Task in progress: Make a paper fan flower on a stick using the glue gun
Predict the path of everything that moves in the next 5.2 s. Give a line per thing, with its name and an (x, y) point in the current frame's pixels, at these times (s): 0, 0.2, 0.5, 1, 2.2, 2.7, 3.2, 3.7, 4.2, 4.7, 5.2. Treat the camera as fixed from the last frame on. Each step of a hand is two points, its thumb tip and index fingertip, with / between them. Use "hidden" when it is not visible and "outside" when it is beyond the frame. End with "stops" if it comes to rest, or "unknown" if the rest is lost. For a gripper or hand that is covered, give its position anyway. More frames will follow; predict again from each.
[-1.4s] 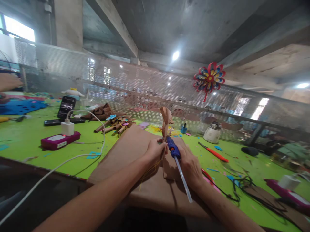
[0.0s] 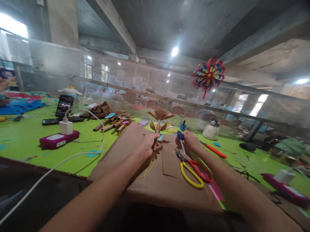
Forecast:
brown paper fan flower on a stick: (158, 126) (159, 127) (159, 129) (161, 129) (172, 126) (169, 127) (172, 126) (174, 127) stops
blue hot glue gun: (181, 136) (175, 138) (178, 138) (180, 138) (185, 140) stops
light blue paper star: (160, 138) (161, 139) (161, 140) (162, 141) (174, 141) (170, 139) (172, 136) stops
right hand: (185, 139)/(184, 138) (179, 139)/(179, 138) (181, 139)/(182, 137) (186, 141)/(183, 138) (177, 140)/(179, 142) (173, 137)/(176, 140) (176, 134)/(176, 138) (178, 134)/(176, 137) (181, 133)/(179, 137) (179, 134)/(177, 138) (178, 135)/(177, 138)

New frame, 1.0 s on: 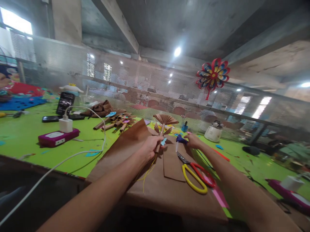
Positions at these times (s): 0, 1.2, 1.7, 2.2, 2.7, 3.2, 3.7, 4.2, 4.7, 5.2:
brown paper fan flower on a stick: (163, 130) (174, 127) (171, 127) (174, 127) (177, 128) (178, 128) (179, 129) (178, 129) stops
blue hot glue gun: (182, 139) (187, 142) stops
light blue paper star: (164, 142) (176, 142) (172, 140) (174, 137) (173, 136) (176, 136) (175, 136) (174, 138) (174, 137) (173, 135)
left hand: (164, 139)/(164, 139) (171, 140)/(174, 139) (172, 144)/(172, 143) (170, 140)/(173, 144) (173, 142)/(174, 146) (172, 143)/(174, 146) (175, 139)/(174, 146) (173, 139)/(173, 146) stops
right hand: (188, 142)/(185, 139) (179, 141)/(181, 143) (176, 138)/(178, 141) (179, 135)/(178, 139) (180, 135)/(178, 138) (184, 134)/(181, 138) (181, 135)/(179, 139) (180, 136)/(179, 139) (180, 138)/(181, 135) (174, 144)/(173, 136)

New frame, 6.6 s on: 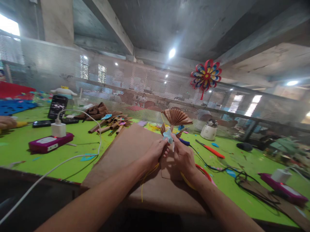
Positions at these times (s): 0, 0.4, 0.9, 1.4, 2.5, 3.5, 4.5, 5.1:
right hand: (176, 147)/(172, 135) (173, 150)/(169, 138) (175, 149)/(171, 135) (172, 151)/(169, 137) (171, 150)/(173, 135) (166, 154)/(167, 138) stops

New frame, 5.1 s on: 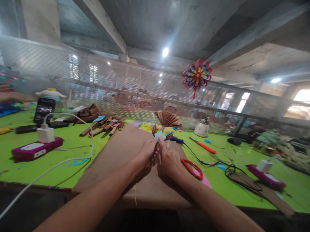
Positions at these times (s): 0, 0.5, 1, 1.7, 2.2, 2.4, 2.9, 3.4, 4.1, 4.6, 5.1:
left hand: (160, 136)/(159, 145) (159, 137)/(158, 145) (160, 137)/(158, 145) (159, 137)/(159, 143) (162, 141)/(162, 146) (162, 142)/(162, 145) (161, 141)/(160, 146) (161, 146)/(161, 144) (162, 147)/(161, 143) unknown
right hand: (159, 152)/(162, 136) (161, 152)/(163, 136) (159, 153)/(163, 137) (158, 154)/(160, 139) (166, 147)/(165, 132) (165, 149)/(164, 133) (163, 152)/(162, 136) (166, 148)/(164, 134) (162, 152)/(159, 135) (162, 150)/(160, 134) (165, 149)/(162, 134)

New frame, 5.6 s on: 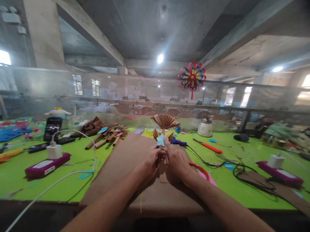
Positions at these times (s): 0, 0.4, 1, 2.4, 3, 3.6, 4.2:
brown paper fan flower on a stick: (163, 131) (163, 132) (163, 133) (159, 131) (161, 134) (157, 130) (156, 129)
blue hot glue gun: (178, 142) (178, 142) (178, 142) (178, 142) (178, 142) (175, 141) (179, 133)
light blue paper star: (161, 140) (161, 140) (162, 143) (158, 149) (162, 146) (157, 142) (157, 142)
left hand: (165, 154)/(164, 149) (165, 154)/(165, 150) (162, 150)/(163, 150) (157, 148)/(161, 144) (164, 149)/(164, 146) (159, 144)/(158, 144) (159, 144)/(159, 142)
right hand: (167, 153)/(166, 138) (167, 156)/(165, 139) (169, 150)/(168, 137) (164, 155)/(163, 158) unknown

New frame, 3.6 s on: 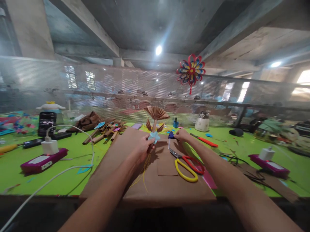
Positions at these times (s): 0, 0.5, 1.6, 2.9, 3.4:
brown paper fan flower on a stick: (155, 126) (154, 125) (135, 123) (158, 120) (161, 118)
blue hot glue gun: (172, 136) (175, 128) (180, 131) (175, 134) (173, 133)
light blue paper star: (155, 137) (155, 137) (138, 132) (154, 133) (158, 135)
left hand: (157, 139)/(156, 139) (157, 139)/(156, 137) (144, 133)/(143, 131) (157, 136)/(157, 136) (160, 137)/(160, 135)
right hand: (175, 136)/(177, 138) (181, 133)/(180, 132) (184, 132)/(185, 135) (181, 131)/(176, 136) (179, 131)/(173, 138)

